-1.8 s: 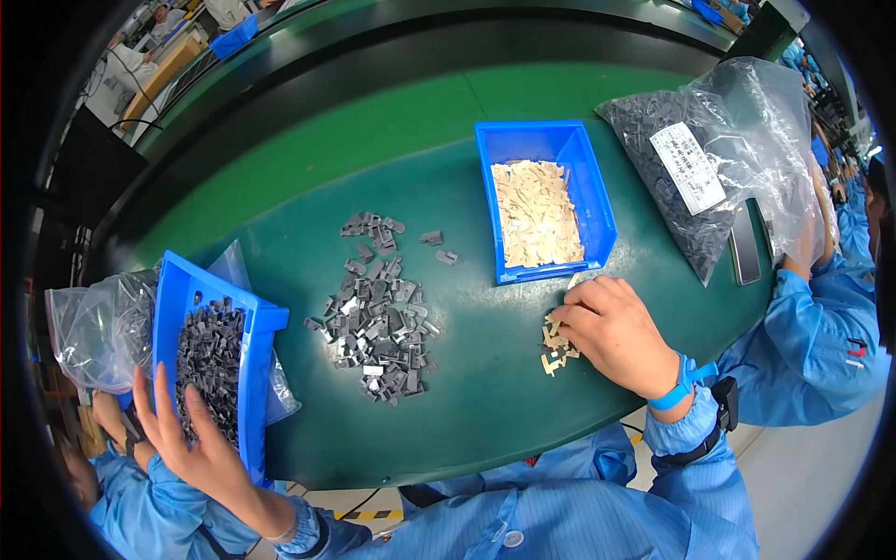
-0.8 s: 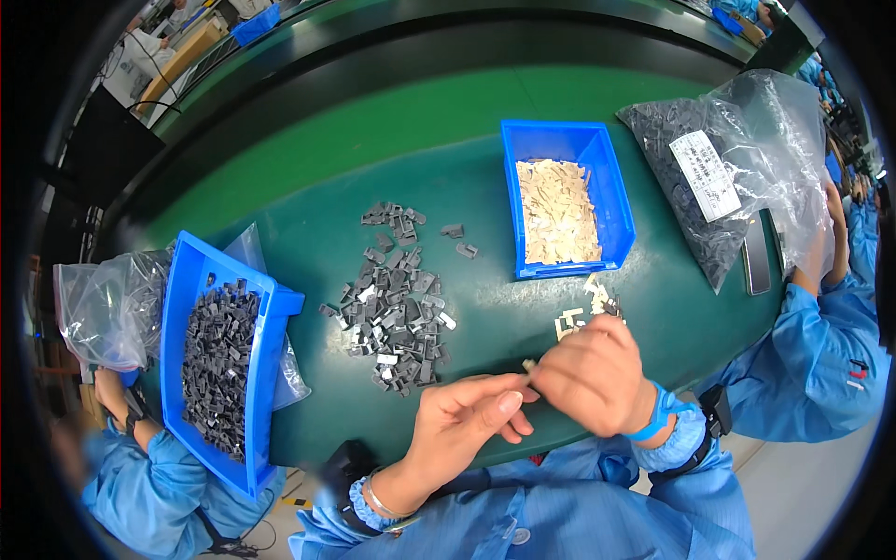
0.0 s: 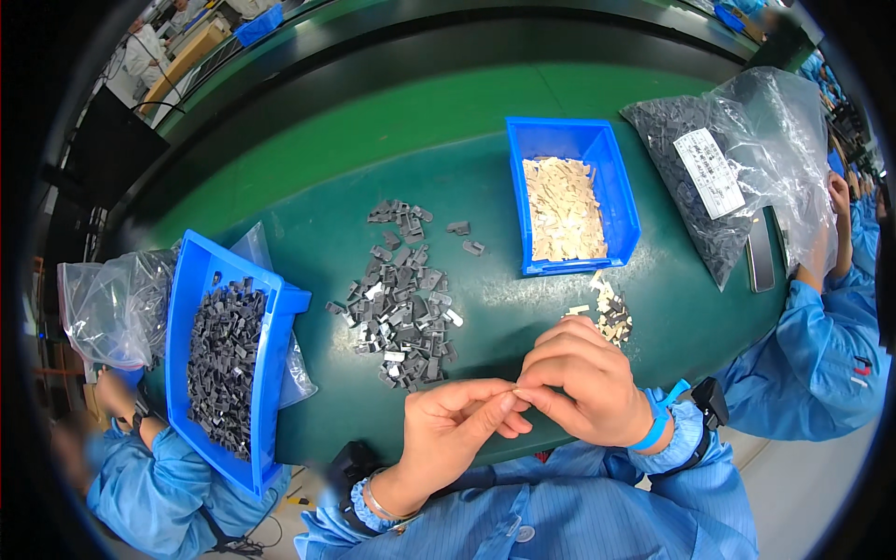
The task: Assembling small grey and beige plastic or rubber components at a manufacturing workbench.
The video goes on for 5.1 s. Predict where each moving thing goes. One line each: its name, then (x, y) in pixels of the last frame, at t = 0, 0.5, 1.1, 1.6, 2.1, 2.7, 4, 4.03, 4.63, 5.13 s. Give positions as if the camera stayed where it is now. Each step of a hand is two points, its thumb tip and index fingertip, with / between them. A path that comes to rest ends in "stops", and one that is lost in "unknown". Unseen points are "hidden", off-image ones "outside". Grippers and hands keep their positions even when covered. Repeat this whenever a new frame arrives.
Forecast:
small black adhesive pad with beige backing: (515, 386) (510, 386) (501, 376) (494, 381) (509, 378) (426, 368) hidden hidden hidden (544, 371)
left hand: (508, 399)/(520, 387) (505, 397)/(513, 388) (492, 388)/(504, 373) (486, 386)/(485, 369) (499, 390)/(504, 374) (420, 379)/(424, 367) (451, 353)/(442, 334) (469, 348)/(462, 332) (477, 331)/(483, 304) (497, 400)/(516, 364)
right hand: (524, 397)/(528, 380) (528, 392)/(530, 380) (518, 380)/(506, 375) (511, 389)/(500, 384) (514, 387)/(505, 381) (616, 219)/(617, 213) (520, 327)/(527, 327) (548, 325)/(553, 326) (551, 339)/(558, 321) (514, 408)/(534, 367)

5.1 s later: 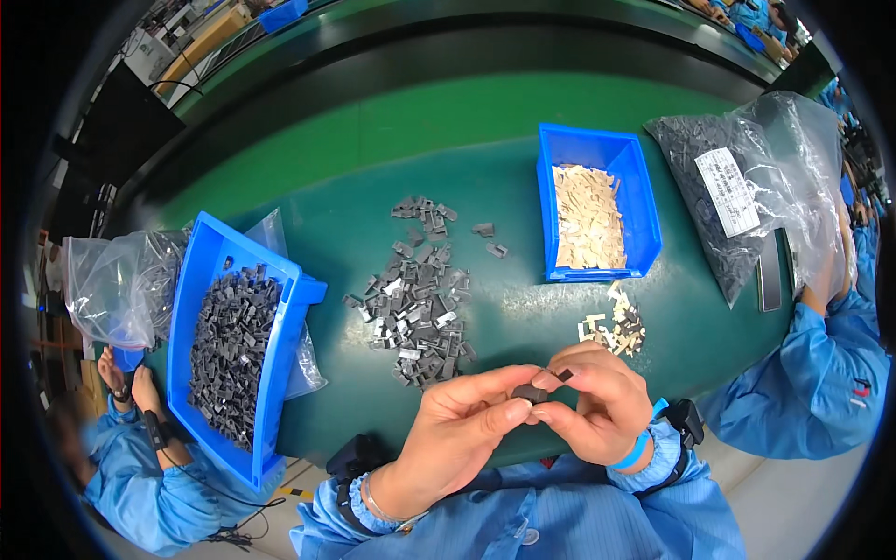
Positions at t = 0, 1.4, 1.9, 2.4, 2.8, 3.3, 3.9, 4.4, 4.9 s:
small black adhesive pad with beige backing: (564, 375) (524, 368) (525, 371) (554, 358) (557, 361) (577, 380) hidden hidden hidden
small grey plastic clip: (529, 395) (513, 385) (512, 386) (550, 365) (555, 370) (568, 386) (529, 430) (520, 423) (517, 437)
left hand: (516, 402)/(536, 367) (509, 402)/(511, 370) (511, 403)/(512, 372) (543, 378)/(549, 356) (541, 379)/(548, 356) (546, 400)/(553, 374) (529, 439)/(535, 393) (521, 433)/(529, 394) (495, 449)/(516, 427)
right hand: (531, 410)/(556, 370) (526, 387)/(536, 383) (523, 390)/(537, 387) (553, 380)/(568, 378) (563, 381)/(561, 378) (567, 390)/(581, 380) (552, 433)/(551, 420) (527, 418)/(533, 415) (518, 441)/(534, 422)

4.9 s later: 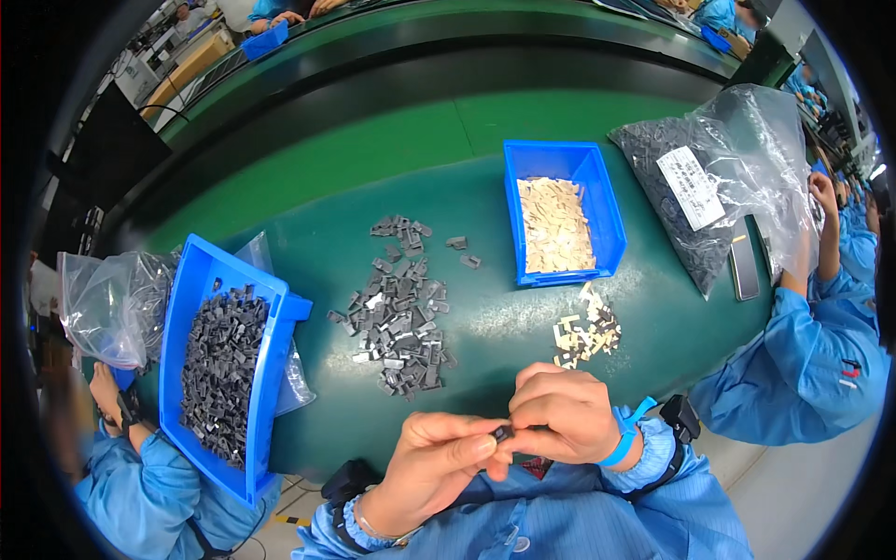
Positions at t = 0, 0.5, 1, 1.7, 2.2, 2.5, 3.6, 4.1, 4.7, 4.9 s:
small black adhesive pad with beige backing: hidden hidden hidden (556, 340) (520, 370) (510, 367) (499, 396) (487, 380) (478, 383) (482, 385)
left hand: (481, 447)/(499, 424) (183, 377)/(162, 353) (421, 400)/(420, 370) (500, 398)/(505, 369) (504, 381)/(521, 366) (496, 378)/(507, 363) (497, 406)/(498, 397) (477, 390)/(488, 385) (474, 393)/(476, 378) (476, 392)/(476, 375)
right hand: (502, 439)/(516, 419) (585, 338)/(583, 328) (569, 339)/(570, 330) (566, 344)/(570, 333) (517, 383)/(525, 378) (519, 382)/(529, 368) (514, 399)/(509, 386) (508, 386)/(499, 379) (503, 394)/(496, 388) (495, 394)/(485, 389)

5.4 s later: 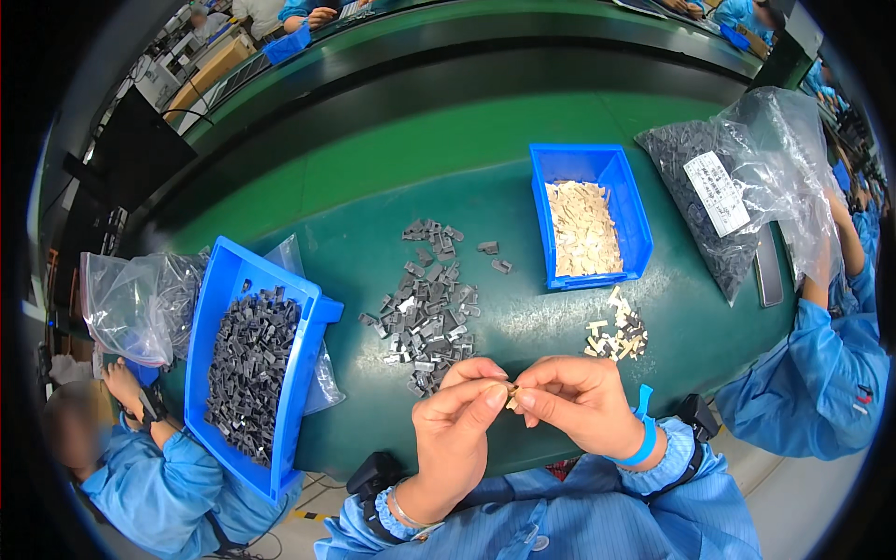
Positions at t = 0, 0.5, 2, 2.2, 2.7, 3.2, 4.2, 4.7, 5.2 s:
small black adhesive pad with beige backing: (510, 388) (449, 389) (568, 348) (573, 352) hidden hidden hidden (525, 403) (536, 414)
pile of grey plastic clips: (427, 315) (427, 315) (427, 315) (438, 343) (428, 327) (432, 335) stops
left hand: (496, 396)/(504, 384) (447, 398)/(440, 384) (514, 337)/(477, 248) (492, 252)/(451, 201) (479, 415)/(476, 368) (469, 421)/(479, 396) (465, 384)/(458, 368) (484, 427)/(498, 403) (494, 438)/(512, 422)
right hand: (525, 394)/(515, 390) (630, 229)/(633, 218) (582, 345)/(584, 345) (587, 350)/(590, 351) (601, 359)/(605, 357) (588, 378)/(591, 376) (561, 369)/(558, 368) (504, 440)/(517, 406) (514, 446)/(527, 413)

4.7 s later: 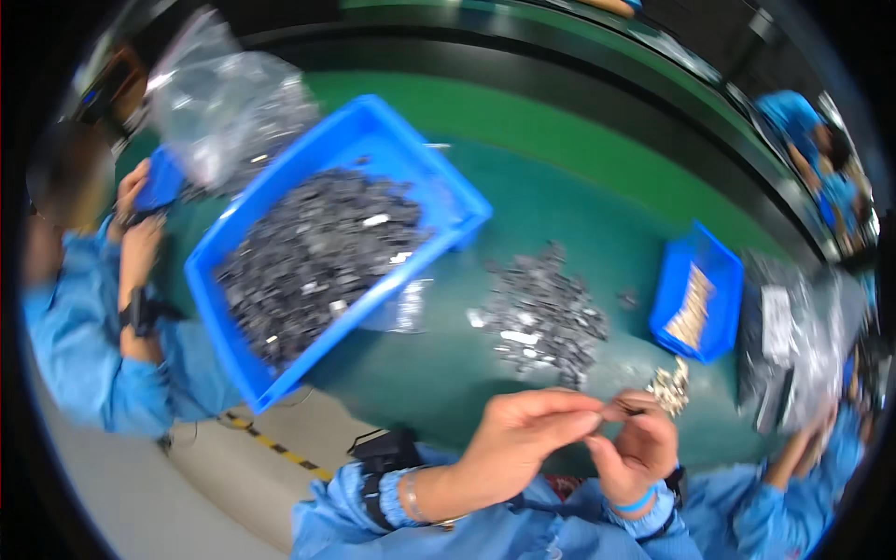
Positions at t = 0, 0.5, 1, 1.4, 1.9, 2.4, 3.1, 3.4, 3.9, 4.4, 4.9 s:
small black adhesive pad with beige backing: (634, 412) (634, 425) (629, 438) (638, 418) (614, 422) (613, 419) (607, 424) (604, 428) hidden hidden hidden
small grey plastic clip: hidden (607, 442) (606, 449) (603, 433) (599, 430) (600, 429) (597, 431) (592, 436) (593, 448) (601, 436) (501, 394)
left hand: (586, 421)/(602, 404) (590, 435)/(609, 426) (586, 450)/(604, 431) (584, 445)/(601, 424) (586, 443)/(599, 416) (588, 442)/(604, 416) (583, 442)/(598, 419) (584, 447)/(599, 422) (586, 459)/(613, 418) (587, 447)/(606, 423) (492, 406)/(510, 377)
right hand: (587, 440)/(634, 411) (600, 448)/(636, 421) (602, 457)/(639, 432) (617, 455)/(640, 424) (614, 438)/(620, 432) (610, 437)/(619, 431) (602, 435)/(619, 430) (599, 439)/(611, 423) (599, 451)/(606, 449) (613, 436)/(608, 439) (651, 415)/(660, 407)

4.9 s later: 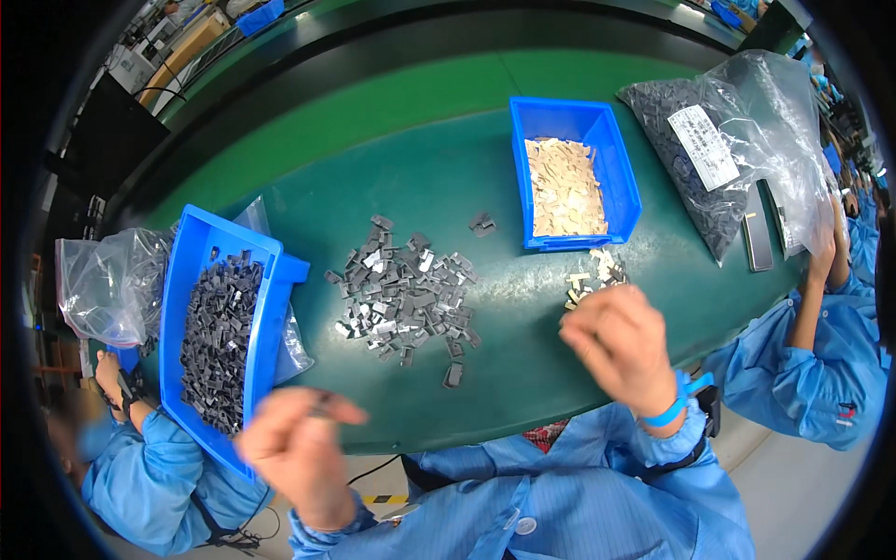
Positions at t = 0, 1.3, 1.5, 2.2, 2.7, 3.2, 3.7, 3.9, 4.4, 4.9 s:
small black adhesive pad with beige backing: hidden (517, 355) (505, 363) (503, 368) (510, 367) (500, 378) (486, 378) (485, 377) (489, 381) (486, 387)
left hand: (323, 420)/(314, 392) (512, 367)/(512, 342) (494, 359)/(502, 345) (508, 376)/(454, 289) (502, 378)/(516, 367) (498, 391)/(505, 381) (479, 390)/(489, 382) (479, 389)/(491, 380) (488, 398)/(495, 383) (477, 392)/(476, 373)
right hand: (569, 337)/(573, 325) (530, 353)/(538, 338) (517, 372)/(528, 356) (515, 377)/(514, 356) (518, 373)/(519, 360) (520, 390)/(517, 374) (520, 376)/(512, 371) (510, 382)/(499, 376) (512, 388)/(503, 382) (504, 388)/(491, 380)

